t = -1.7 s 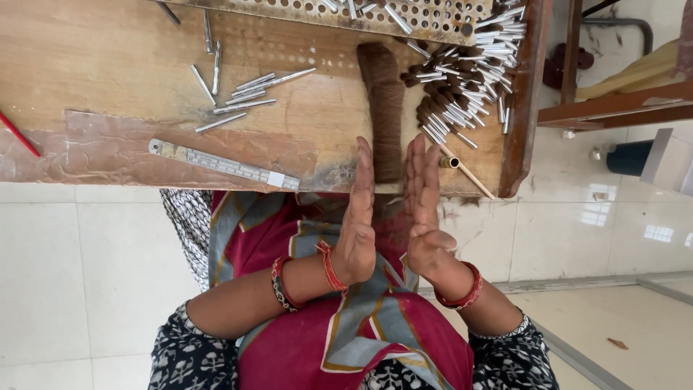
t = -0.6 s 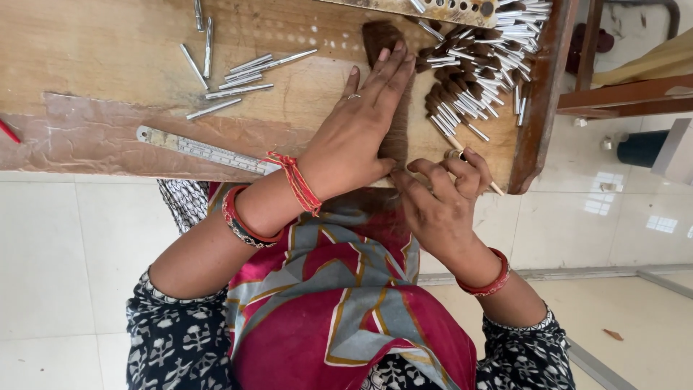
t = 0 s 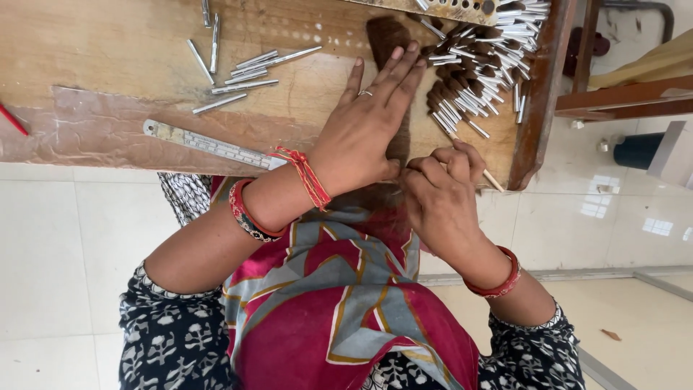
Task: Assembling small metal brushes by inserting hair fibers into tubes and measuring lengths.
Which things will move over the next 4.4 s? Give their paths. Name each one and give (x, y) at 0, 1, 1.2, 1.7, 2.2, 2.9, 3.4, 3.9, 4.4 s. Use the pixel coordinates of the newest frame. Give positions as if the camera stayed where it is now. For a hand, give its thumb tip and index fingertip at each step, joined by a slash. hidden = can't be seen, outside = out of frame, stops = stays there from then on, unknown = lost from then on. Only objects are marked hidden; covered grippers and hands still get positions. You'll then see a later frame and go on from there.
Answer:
small brass cup mould: (459, 147) (459, 147) (459, 147) (459, 147) (459, 147) (398, 190) (385, 195) (378, 197) (375, 177)
small tuft of brown hair: (398, 173) (383, 194) (383, 200) (396, 204) (457, 183) (407, 193) (390, 193) (387, 197) (378, 177)
left hand: (396, 166)/(420, 61) (370, 204)/(371, 187) (373, 207)/(377, 199) (395, 209)/(392, 212) (442, 178)/(437, 149) (385, 200)/(393, 179) (370, 203)/(378, 185) (369, 208)/(372, 164) (359, 196)/(357, 155)
right hand: (407, 183)/(405, 178) (394, 198)/(395, 194) (395, 206)/(391, 200) (398, 215)/(401, 203) (460, 190)/(467, 186) (417, 196)/(418, 186) (393, 208)/(393, 182) (385, 215)/(391, 188) (379, 183)/(380, 166)

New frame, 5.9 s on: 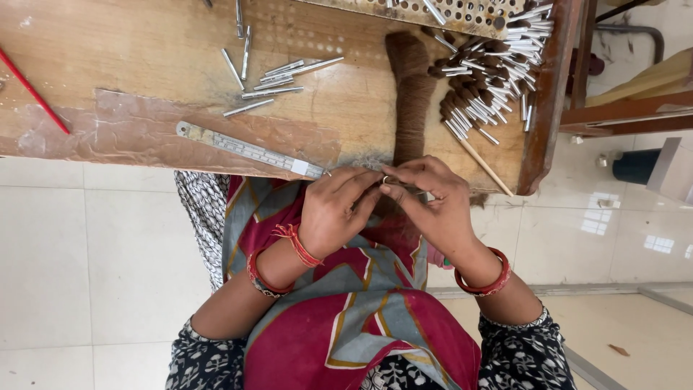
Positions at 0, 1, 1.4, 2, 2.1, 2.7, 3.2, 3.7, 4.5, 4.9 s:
silver metal tube: hidden hidden hidden hidden hidden hidden (362, 212) (385, 222) (380, 211) (382, 214)
small tuft of brown hair: (389, 180) (392, 219) (383, 214) (373, 225) (373, 224) (377, 220) (384, 219) (393, 226) (391, 216) (393, 220)
left hand: (377, 191)/(376, 175) (380, 219)/(389, 220) (371, 217)/(372, 217) (369, 228)/(374, 229) (363, 223)/(367, 222) (243, 141)/(248, 128) (357, 209)/(357, 191) (374, 212)/(374, 209) (369, 207)/(368, 201) (373, 210)/(371, 202)
right hand: (386, 190)/(387, 169) (402, 221)/(399, 213) (402, 221)/(396, 210) (387, 231)/(380, 220) (392, 228)/(382, 219) (393, 223)/(389, 211) (400, 225)/(400, 216) (399, 229)/(401, 218) (397, 219)/(394, 201) (397, 229)/(392, 207)

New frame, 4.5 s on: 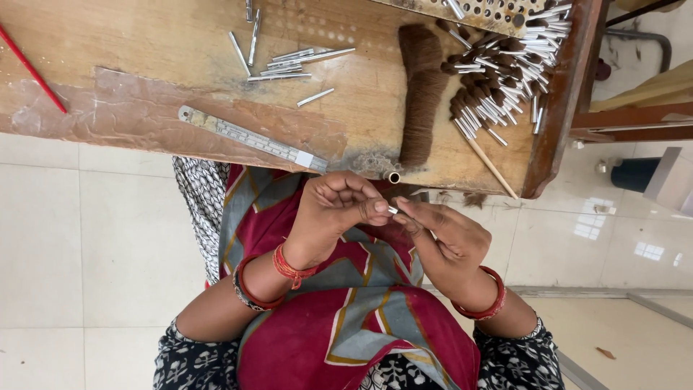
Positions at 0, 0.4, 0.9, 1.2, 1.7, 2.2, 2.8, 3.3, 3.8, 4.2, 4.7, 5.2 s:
thin wooden stick: (492, 167) (492, 167) (492, 167) (492, 167) (492, 167) (492, 167) (439, 210) (437, 215) (481, 183) (494, 164) stops
silver metal tube: (388, 208) (390, 211) (387, 208) (391, 212) (393, 204) (389, 198) (375, 166) (386, 174) (392, 182) (396, 192) (400, 199) (391, 198)
small tuft of brown hair: (400, 213) (401, 218) (403, 218) (405, 217) (406, 207) (403, 210) (359, 152) (369, 160) hidden hidden hidden (386, 196)
left hand: (377, 203)/(376, 197) (381, 206)/(379, 198) (383, 210)/(378, 198) (382, 209)/(380, 201) (379, 204)/(374, 196) (382, 202)/(383, 190) (367, 168)/(367, 158) (377, 178)/(374, 164) (389, 192)/(387, 178) (395, 202)/(394, 190) (396, 210)/(397, 195) (381, 214)/(370, 187)
right hand: (405, 217)/(404, 198) (405, 227)/(402, 204) (409, 227)/(405, 207) (408, 224)/(407, 206) (396, 227)/(408, 198) (417, 200)/(425, 183) (429, 210)/(426, 195) (423, 210)/(422, 195) (460, 165)/(464, 154) (403, 198)/(406, 187) (410, 197)/(413, 191) (391, 207)/(396, 199)

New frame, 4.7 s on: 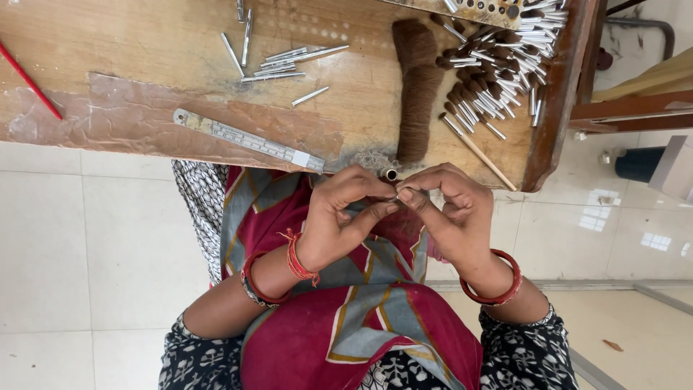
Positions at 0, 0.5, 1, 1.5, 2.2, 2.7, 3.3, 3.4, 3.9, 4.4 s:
silver metal tube: (395, 198) (387, 197) (344, 197) (330, 187) (403, 148) (455, 121) stops
small tuft of brown hair: hidden (381, 195) (335, 190) (321, 179) (391, 140) (445, 111) stops
left hand: (391, 209)/(392, 194) (376, 213)/(365, 187) (286, 186)/(282, 154) (287, 191)/(287, 164) (357, 166)/(356, 146) (410, 150)/(417, 141) (412, 150)/(414, 132) (411, 149)/(412, 133) (413, 146)/(413, 130) (399, 149)/(386, 134)
right hand: (405, 195)/(408, 190) (387, 206)/(391, 198) (356, 205)/(347, 191) (339, 197)/(330, 182) (471, 140)/(476, 125) (443, 184)/(421, 168) (425, 171)/(423, 167) (427, 173)/(421, 166) (425, 178)/(423, 171) (422, 190)/(415, 167)

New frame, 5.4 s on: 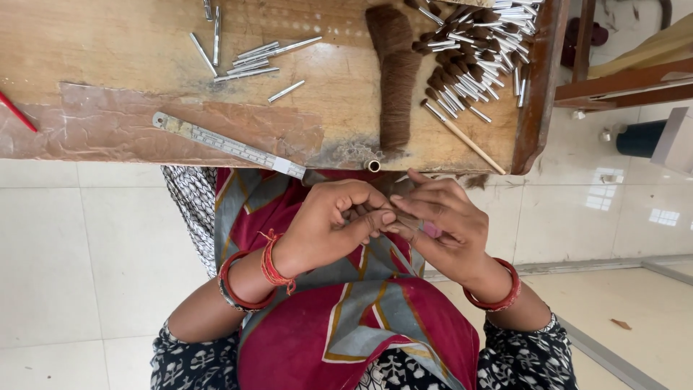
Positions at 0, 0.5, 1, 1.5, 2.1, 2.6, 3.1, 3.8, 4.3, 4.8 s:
small brass cup mould: (372, 166) (372, 166) (377, 176) (373, 180) (373, 182) (376, 172) stops
small tuft of brown hair: (391, 211) (394, 195) (383, 177) (382, 180) (378, 183) (378, 173) (377, 169) (379, 168) (383, 207) (380, 201)
left hand: (389, 217)/(386, 216) (377, 203)/(368, 175) (364, 183)/(374, 163) (365, 189)/(371, 157) (362, 190)/(367, 145) (372, 188)/(363, 169) (366, 179)/(363, 165) (368, 186)/(362, 166) (371, 207)/(383, 208) (362, 204)/(365, 205)
right hand: (394, 227)/(398, 200) (408, 203)/(406, 192) (389, 181)/(390, 168) (385, 196)/(391, 169) (375, 192)/(376, 168) (380, 182)/(376, 159) (378, 189)/(377, 158) (385, 169)/(384, 160) (395, 210)/(393, 200) (403, 209)/(399, 199)

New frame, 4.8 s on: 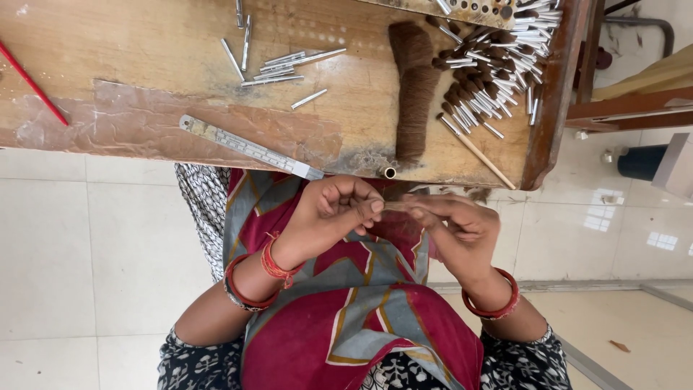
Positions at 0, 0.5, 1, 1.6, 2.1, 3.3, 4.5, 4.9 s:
silver metal tube: hidden hidden hidden (341, 174) (374, 191) (386, 203) stops
small tuft of brown hair: (394, 205) (386, 215) (388, 215) (396, 212) (401, 200) (399, 211) (409, 216) (406, 207)
left hand: (376, 207)/(379, 208) (384, 216)/(385, 218) (283, 103)/(280, 100) (323, 183)/(330, 171) (382, 212)/(385, 182) (379, 198)/(375, 191) (383, 209)/(380, 199) (377, 203)/(375, 194)
right hand: (416, 214)/(413, 204) (395, 223)/(392, 207) (406, 218)/(399, 205) (412, 216)/(414, 205) (418, 207)/(419, 197) (405, 215)/(401, 199) (406, 223)/(409, 201) (412, 221)/(421, 196)

